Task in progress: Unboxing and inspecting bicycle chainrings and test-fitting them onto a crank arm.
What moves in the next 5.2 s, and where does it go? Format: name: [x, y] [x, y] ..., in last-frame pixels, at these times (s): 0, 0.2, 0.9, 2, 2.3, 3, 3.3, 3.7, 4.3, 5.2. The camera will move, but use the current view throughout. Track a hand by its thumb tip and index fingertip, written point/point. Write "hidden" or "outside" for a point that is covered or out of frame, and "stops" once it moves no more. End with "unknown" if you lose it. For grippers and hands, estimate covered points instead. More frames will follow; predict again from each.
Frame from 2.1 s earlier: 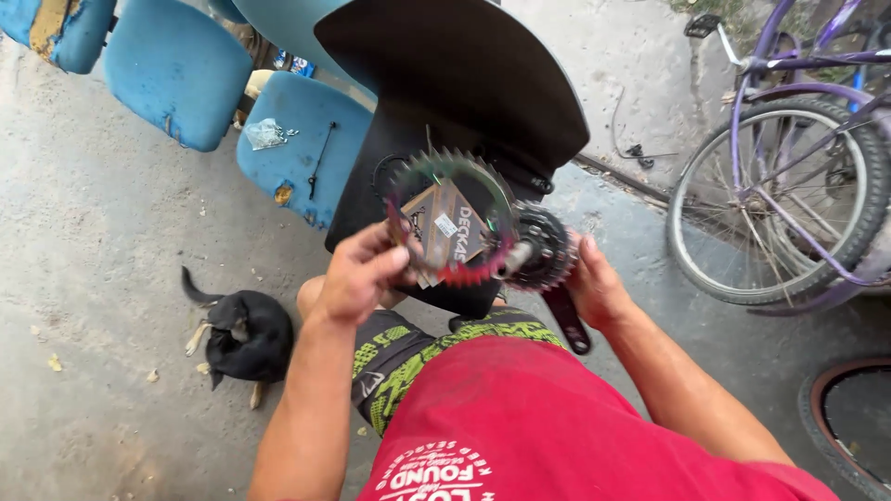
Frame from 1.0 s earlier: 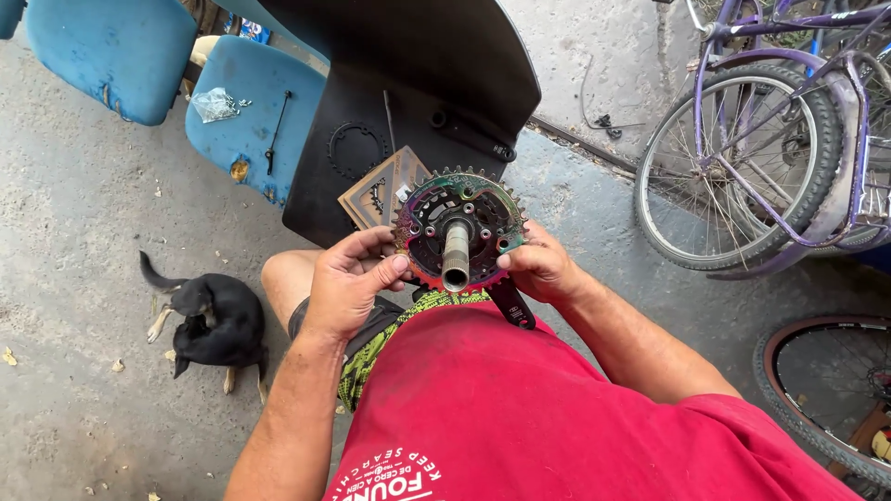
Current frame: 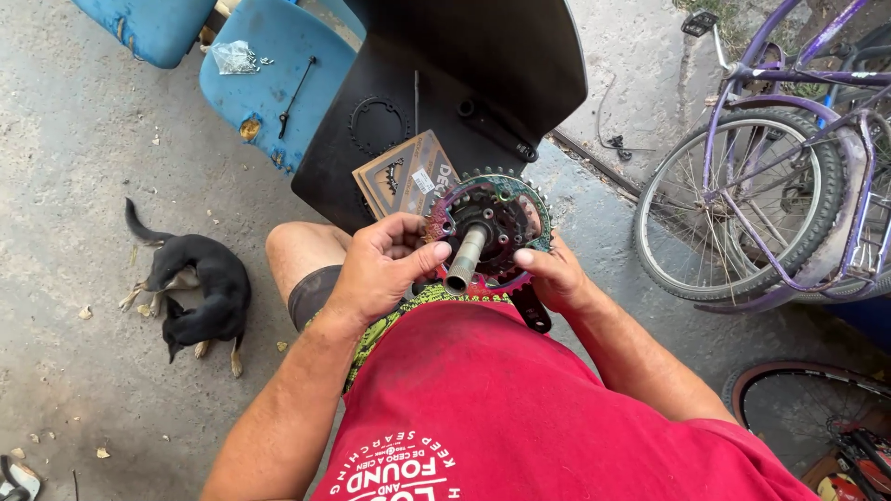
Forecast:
iridescent rainbow chainring: [489, 235] [479, 216] [403, 189] [388, 206] [356, 215] [372, 201] [388, 200] [378, 199] [385, 200] [406, 208]
black crank arm with spindle and gear: [482, 234] [488, 237] [549, 237] [482, 166] [414, 87] [429, 87] stops
left hand: [446, 249]/[433, 234] [435, 245]/[427, 232] [401, 207]/[375, 201] [390, 222]/[376, 220] [378, 241]/[373, 236] [378, 220]/[370, 219] [401, 216]/[388, 215] [393, 217]/[379, 220] [369, 215]/[369, 211] [373, 203]/[371, 197]
right hand: [516, 260]/[500, 215] [541, 248]/[505, 212] [586, 238]/[573, 213] [488, 183]/[503, 142] [421, 121]/[427, 64] [451, 132]/[463, 109] [434, 181]/[455, 158] [434, 192]/[446, 169] [455, 186]/[456, 158] [462, 188]/[465, 164]

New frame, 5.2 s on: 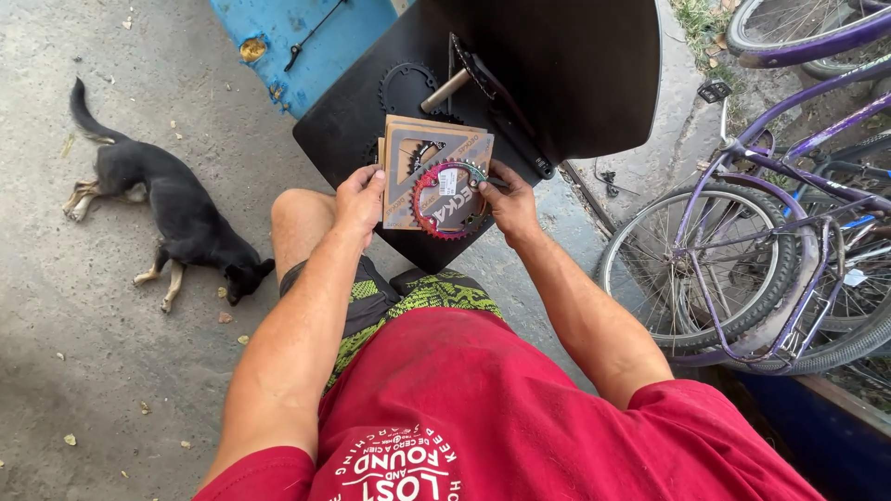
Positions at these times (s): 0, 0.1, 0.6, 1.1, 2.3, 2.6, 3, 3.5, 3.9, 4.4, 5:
iridescent rainbow chainring: [450, 199] [450, 199] [448, 204] [479, 208] [475, 194] stops
stack of cardboard Deckas chainring packages: [436, 175] [436, 174] [430, 174] [420, 178] [406, 203] [388, 201] [377, 196] [417, 193] [408, 183] [437, 195] [437, 195]
black chainring with white markings: hidden hidden hidden hidden [440, 137] [440, 137] [437, 119] [513, 115] [523, 125] [488, 204] [458, 179]
left hand: [382, 173]/[380, 166] [381, 173]/[379, 166] [396, 172]/[388, 160] [384, 173]/[379, 159] [373, 223]/[370, 210] [348, 220]/[344, 211] [336, 225]/[330, 211] [380, 205]/[375, 184] [381, 191]/[349, 167] [438, 168]/[452, 149] [411, 206]/[404, 182]
right hand: [478, 184]/[487, 160] [480, 183]/[489, 160] [480, 187]/[484, 171] [514, 194]/[516, 182] [495, 195]/[506, 178] [457, 185]/[453, 152] [433, 155]/[430, 138] [538, 153]/[536, 127] [572, 160]/[563, 127] [542, 168]/[521, 147] [536, 199]/[521, 167]

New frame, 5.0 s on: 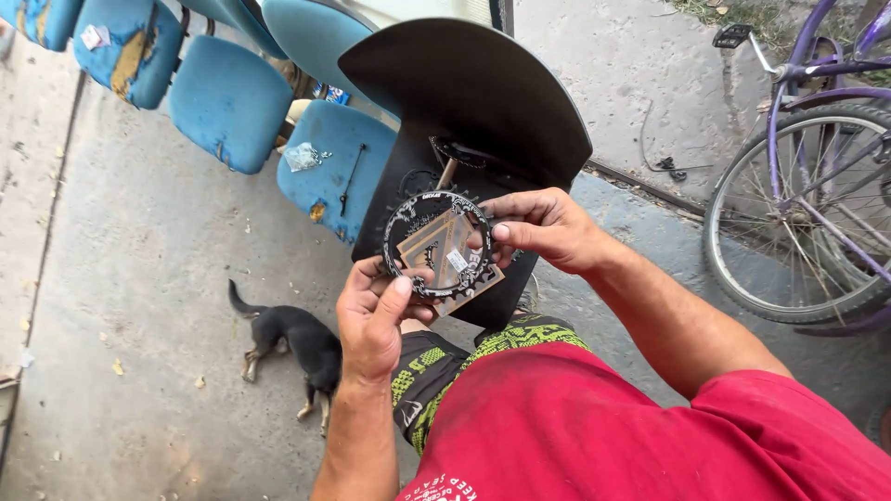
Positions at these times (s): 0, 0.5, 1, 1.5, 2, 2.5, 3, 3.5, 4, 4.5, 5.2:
black chainring with white markings: [437, 245] [435, 253] [430, 258] [436, 262] [440, 265] [438, 262] [430, 261] [428, 268] [432, 269] [430, 273] [442, 290]
left hand: [402, 281]/[396, 265] [411, 298]/[398, 286] [410, 304]/[395, 292] [420, 316]/[403, 299] [427, 317]/[410, 300] [412, 310]/[410, 297] [366, 298]/[405, 293] [368, 304]/[404, 300] [374, 304]/[406, 299] [378, 311]/[408, 307] [423, 341]/[433, 329]
right hand: [498, 234]/[479, 214] [494, 229]/[476, 214] [488, 229]/[471, 213] [491, 229]/[472, 213] [493, 231]/[476, 216] [492, 228]/[475, 213] [483, 227]/[466, 214] [480, 233]/[462, 219] [486, 234]/[468, 219] [479, 236]/[461, 222] [474, 232]/[456, 223]

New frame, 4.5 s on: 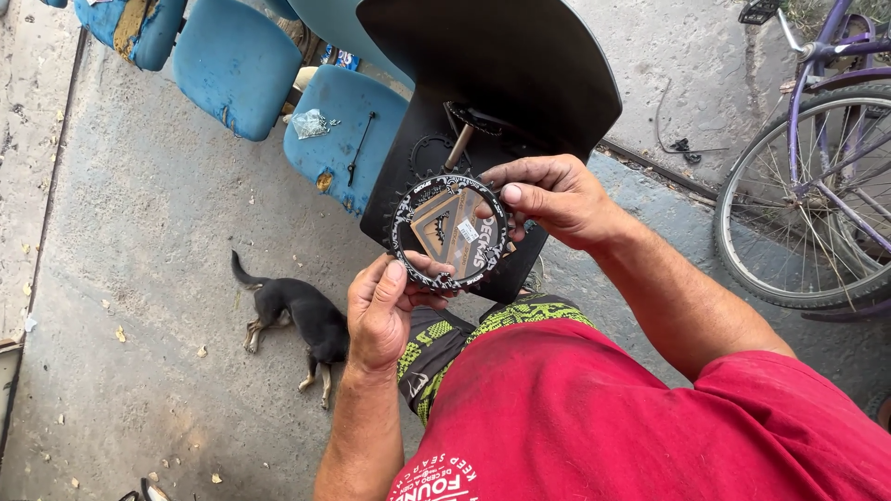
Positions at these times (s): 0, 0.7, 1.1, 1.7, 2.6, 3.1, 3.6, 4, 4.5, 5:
black crank arm with spindle and gear: [472, 121] [472, 121] [472, 121] [472, 121] [484, 118] [474, 115] [434, 194] [435, 237] [438, 260] [449, 260]
black chainring with white markings: [450, 232] [461, 250] [465, 255] [463, 258] [391, 297] [388, 289] [393, 293] [422, 259] [428, 266] [437, 266]
left hand: [397, 267]/[427, 265] [442, 299]/[451, 288] [460, 310]/[458, 302] [459, 312]/[456, 304] [389, 324]/[387, 313] [390, 318]/[387, 304] [387, 332]/[359, 290] [410, 303]/[379, 260] [401, 299]/[369, 267] [420, 303]/[382, 270]
right hand: [503, 194]/[484, 180] [497, 190]/[478, 181] [493, 193]/[475, 185] [487, 192]/[468, 187] [509, 138]/[512, 106] [507, 124]/[497, 119] [465, 226]/[465, 223] [471, 270]/[472, 268] [483, 301]/[473, 293] [493, 301]/[484, 294]

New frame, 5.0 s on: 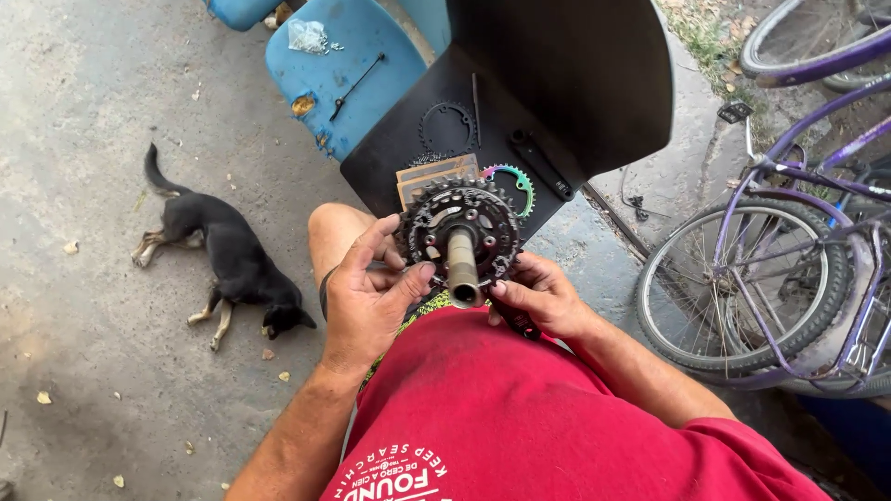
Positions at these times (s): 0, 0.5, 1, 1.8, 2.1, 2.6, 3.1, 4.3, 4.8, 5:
black crank arm with spindle and gear: [459, 234] [481, 234] [490, 228] [474, 232] [470, 236] [472, 234] [473, 234] [493, 231] stops
black chainring with white markings: [455, 235] [471, 237] [485, 243] [469, 227] [467, 237] [471, 235] [472, 235] [478, 242] [486, 244] [486, 244]
left hand: [427, 267]/[394, 221] [439, 272]/[406, 231] [441, 266]/[414, 248] [424, 259]/[417, 257] [424, 268]/[414, 264] [427, 265]/[415, 264] [430, 265]/[414, 263] [500, 291]/[425, 210] stops
right hand: [493, 288]/[485, 278] [516, 289]/[519, 287] [518, 282]/[513, 280] [504, 288]/[495, 278] [498, 292]/[492, 283] [501, 291]/[493, 281] [501, 289]/[494, 280] [523, 296]/[523, 290] [525, 301]/[523, 294] [519, 297]/[515, 292]

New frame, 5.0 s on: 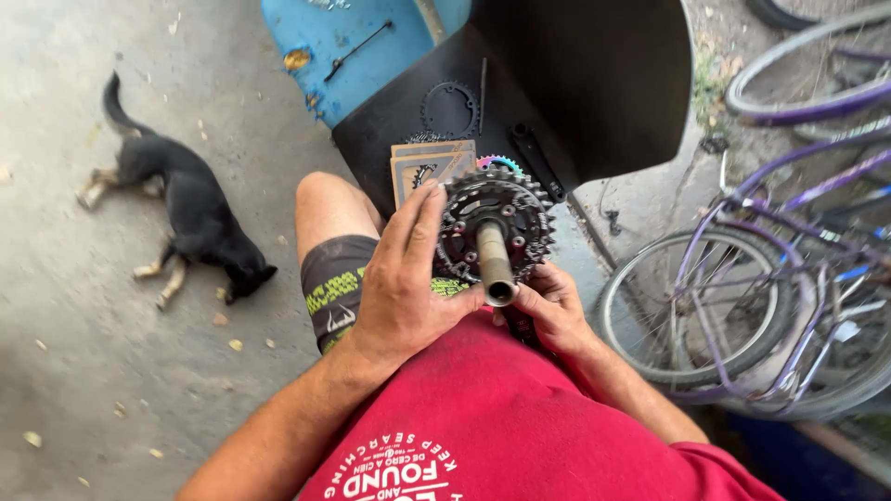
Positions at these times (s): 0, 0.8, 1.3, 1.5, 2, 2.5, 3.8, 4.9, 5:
black crank arm with spindle and gear: [490, 228] [472, 239] [457, 237] [445, 232] [404, 190] [425, 159] [493, 148] [488, 96] [488, 100]
black chainring with white markings: [490, 232] [481, 243] [464, 238] [447, 232] [399, 184] [362, 166] [361, 124] [376, 242] [378, 245]
left hand: [491, 285]/[437, 191] [491, 298]/[429, 204] [475, 291]/[416, 195] [465, 284]/[402, 186] [413, 243]/[359, 122] [320, 153]/[329, 109] [315, 137]/[298, 116] [340, 255]/[326, 242] [344, 257]/[331, 243]
right hand: [509, 291]/[505, 285] [493, 299]/[485, 283] [478, 291]/[471, 278] [473, 281]/[467, 261] [431, 257]/[440, 215] [417, 226]/[435, 197] [511, 208]/[524, 167] [496, 135]/[503, 108] [498, 134]/[503, 108]

